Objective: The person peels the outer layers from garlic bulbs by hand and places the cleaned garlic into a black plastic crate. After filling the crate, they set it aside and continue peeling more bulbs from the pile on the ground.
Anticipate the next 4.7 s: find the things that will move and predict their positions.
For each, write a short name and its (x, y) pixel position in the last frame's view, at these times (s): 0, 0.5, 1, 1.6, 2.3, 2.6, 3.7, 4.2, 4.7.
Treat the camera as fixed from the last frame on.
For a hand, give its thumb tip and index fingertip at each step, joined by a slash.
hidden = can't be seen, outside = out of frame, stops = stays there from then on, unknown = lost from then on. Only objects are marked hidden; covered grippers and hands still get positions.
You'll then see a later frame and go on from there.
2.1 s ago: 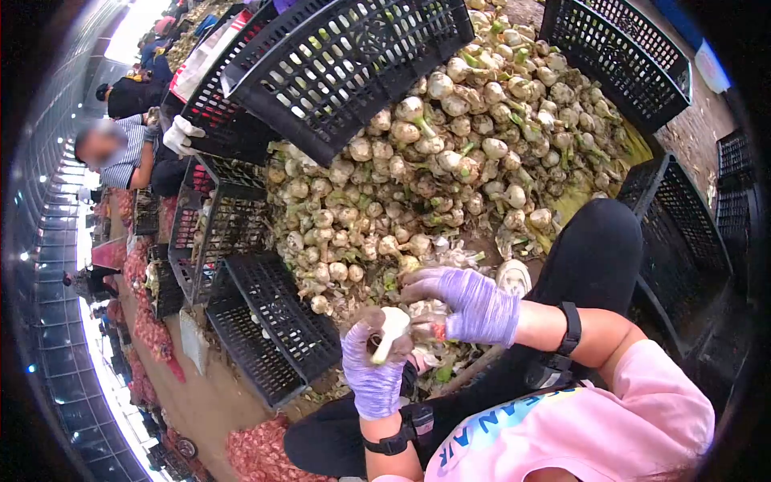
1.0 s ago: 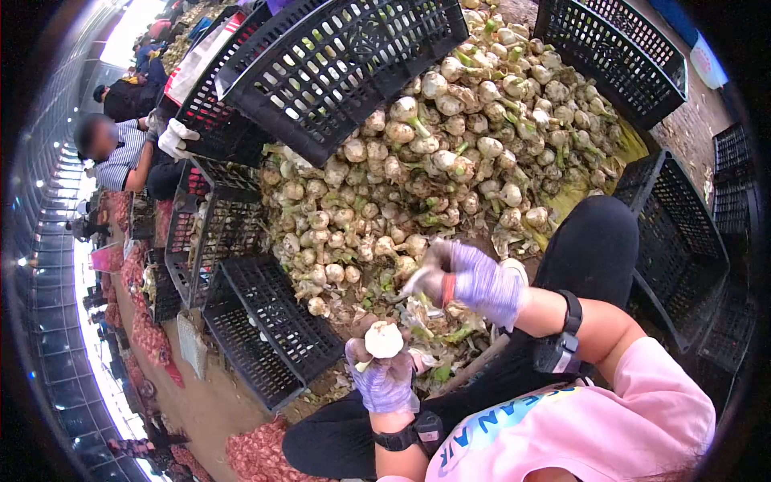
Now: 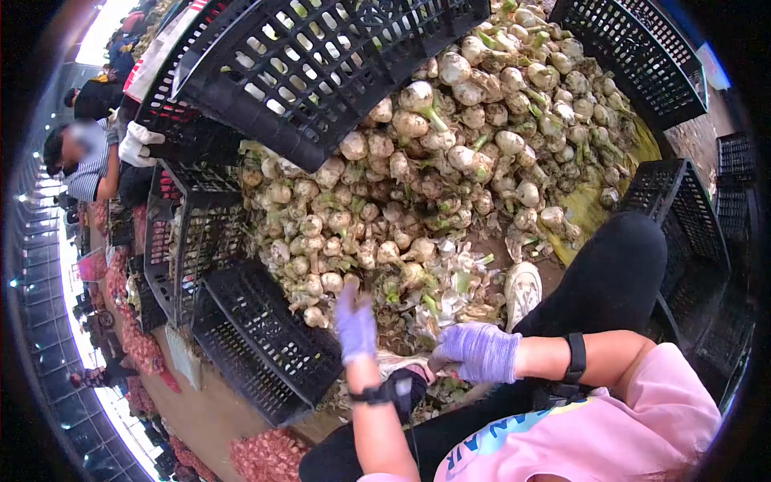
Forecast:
garlic bulb: hidden (381, 265) (433, 406) (443, 397) (434, 377) (433, 380) (430, 374) (426, 397) hidden
left hand: (362, 300)/(349, 283) (392, 269)/(381, 258) (468, 416)/(408, 388) (477, 411)/(414, 378) (406, 394)/(420, 353) (433, 395)/(402, 370) (401, 401)/(409, 364) (398, 414)/(381, 403) (386, 315)/(366, 294)
right hand: (451, 377)/(435, 367) (450, 351)/(454, 333) (451, 397)/(444, 376) (453, 387)/(470, 357) (465, 370)/(445, 349) (478, 370)/(451, 359) (472, 374)/(464, 351) (452, 357)/(445, 337) (460, 368)/(443, 352)

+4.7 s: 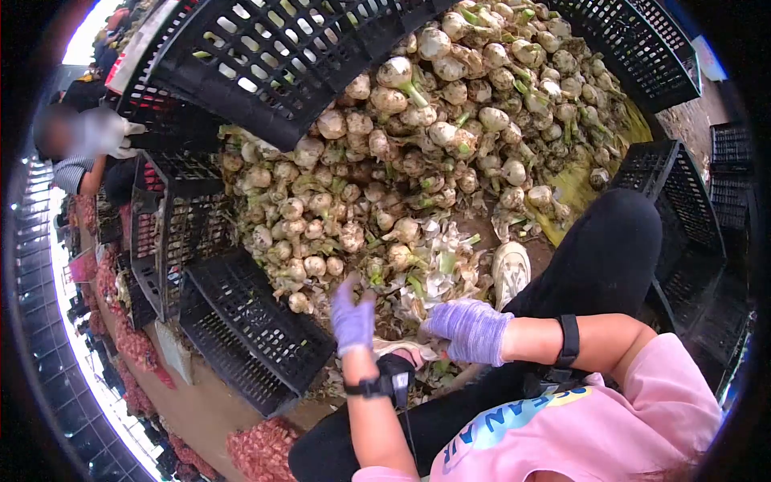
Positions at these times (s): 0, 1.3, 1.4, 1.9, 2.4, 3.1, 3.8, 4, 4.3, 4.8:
garlic bulb with thick green stem: hidden (427, 376) (425, 374) (416, 364) (414, 389) (424, 382) (420, 378) (415, 375) (417, 378) (431, 377)
left hand: (369, 298)/(348, 276) (458, 405)/(397, 346) (453, 405)/(397, 343) (433, 381)/(396, 333) (427, 411)/(379, 350) (435, 410)/(400, 346) (454, 383)/(389, 352) (444, 379)/(384, 351) (446, 381)/(382, 355) (434, 407)/(403, 343)
right hand: (445, 351)/(428, 334) (436, 374)/(424, 344) (439, 368)/(425, 341) (454, 367)/(424, 338) (458, 372)/(431, 339) (447, 369)/(418, 326) (443, 376)/(433, 342) (441, 377)/(431, 343) (450, 382)/(428, 345) (451, 365)/(441, 350)

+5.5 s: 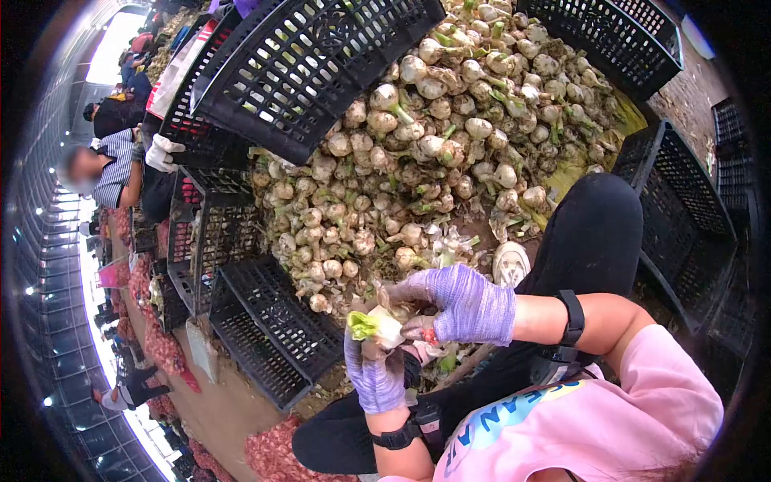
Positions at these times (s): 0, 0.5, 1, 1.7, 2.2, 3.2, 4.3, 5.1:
garlic bulb with thick green stem: (383, 328) (393, 323) (390, 318) (391, 339) (369, 383) (288, 346) hidden hidden
garlic bulb: hidden hidden hidden hidden hidden hidden (322, 287) (395, 390)
left hand: (371, 350)/(358, 308) (384, 333)/(369, 302) (402, 332)/(374, 303) (390, 356)/(366, 320) (367, 412)/(345, 408) (285, 362)/(268, 358) (333, 285)/(310, 279) (435, 418)/(371, 357)
right hand: (411, 336)/(389, 296) (416, 325)/(408, 302) (414, 311)/(406, 291) (402, 326)/(389, 303) (377, 340)/(365, 325) (414, 326)/(404, 307) (400, 291)/(390, 260) (407, 387)/(400, 363)

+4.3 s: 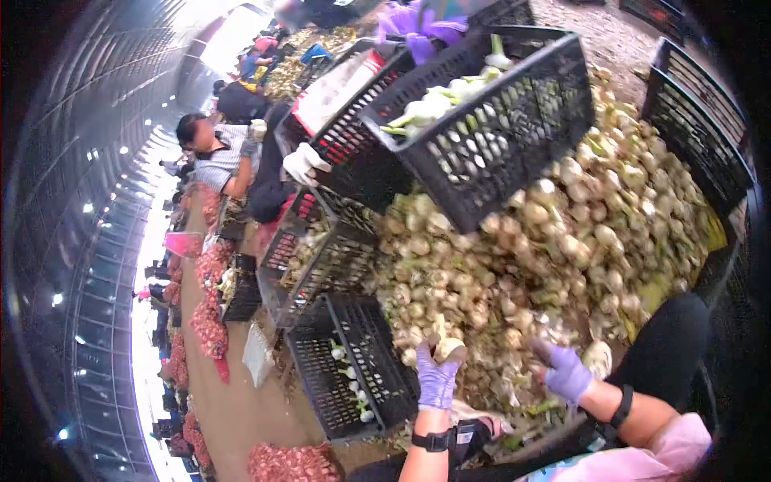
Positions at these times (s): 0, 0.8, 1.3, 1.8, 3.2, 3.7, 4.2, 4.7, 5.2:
garlic bulb: (448, 349) (524, 450) (523, 433) (515, 444) hidden (534, 435) (527, 471) (515, 461) (498, 455)
garlic bulb: (514, 339) (514, 339) (514, 339) (514, 339) (514, 339) (533, 399) (528, 440) (532, 436) (525, 424)
left hand: (461, 351)/(438, 339) (547, 474)/(512, 422) (491, 431)/(520, 405) (511, 448)/(511, 408) (514, 348)/(509, 331) (550, 417)/(514, 383) (541, 458)/(507, 419) (536, 447)/(519, 417) (514, 436)/(495, 413)
right hand: (532, 371)/(528, 342) (538, 448)/(532, 429) (551, 419)/(541, 413) (554, 423)/(533, 418) (541, 383)/(539, 361) (550, 383)/(539, 376) (546, 430)/(544, 416) (559, 420)/(547, 416) (583, 369)/(568, 354)

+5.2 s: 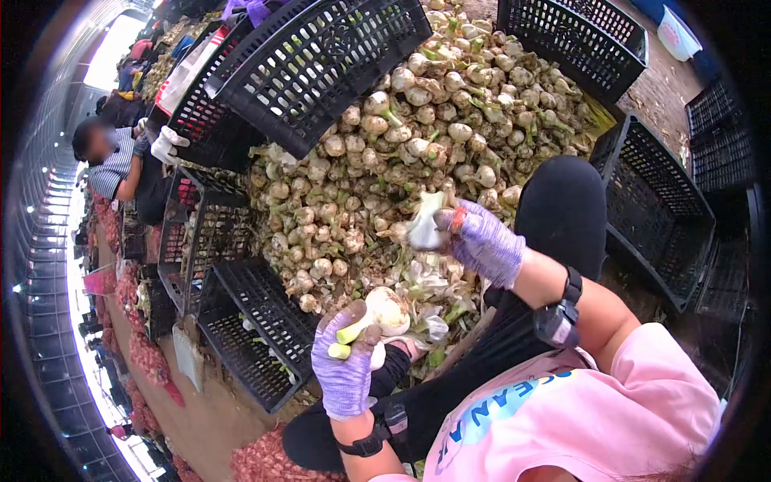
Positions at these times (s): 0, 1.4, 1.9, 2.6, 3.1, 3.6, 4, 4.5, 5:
garlic bulb: (375, 355) (374, 341) (369, 340) (205, 41) hidden hidden hidden hidden hidden
garlic bulb: (387, 311) (351, 292) (350, 300) (226, 26) hidden hidden hidden hidden hidden
garlic bulb: hidden hidden hidden hidden (371, 154) (379, 193) (388, 279) (380, 285) (384, 272)
left hand: (381, 329)/(354, 309) (335, 323)/(338, 295) (334, 321)/(343, 299) (139, 73)/(159, 67) (378, 164)/(358, 160) (389, 196)/(364, 183) (415, 291)/(369, 264) (395, 298)/(360, 269) (378, 276)/(377, 260)
right hand: (422, 231)/(407, 225) (437, 188)/(402, 181) (443, 266)/(427, 226) (413, 264)/(400, 247) (420, 239)/(421, 238) (412, 217)/(409, 194) (397, 258)/(394, 258) (396, 280)/(384, 269) (403, 273)/(398, 266)

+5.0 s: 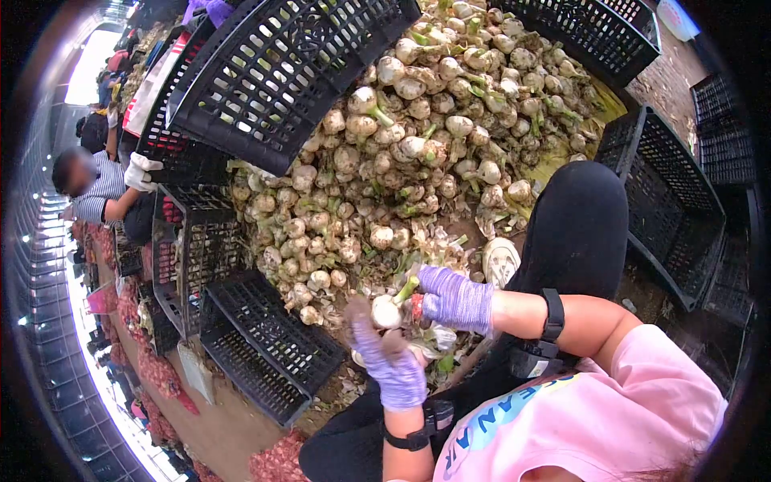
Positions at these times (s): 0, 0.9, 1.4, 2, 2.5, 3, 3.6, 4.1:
garlic bulb: (387, 311) (379, 323) (381, 328) (355, 294) (358, 284) (361, 273) (418, 380) (419, 381)
garlic bulb: hidden hidden hidden hidden hidden (350, 232) (378, 339) (384, 338)
left hand: (380, 327)/(378, 302) (383, 342)/(360, 310) (374, 354)/(334, 315) (332, 272)/(334, 271) (362, 215)/(356, 200) (363, 242)/(338, 221) (416, 346)/(370, 319) (407, 345)/(378, 327)
right hand: (407, 310)/(401, 299) (398, 341)/(384, 284) (408, 271)/(405, 254) (421, 321)/(423, 302) (417, 286)/(406, 258) (408, 279)/(409, 267) (395, 334)/(383, 316) (397, 325)/(397, 319)

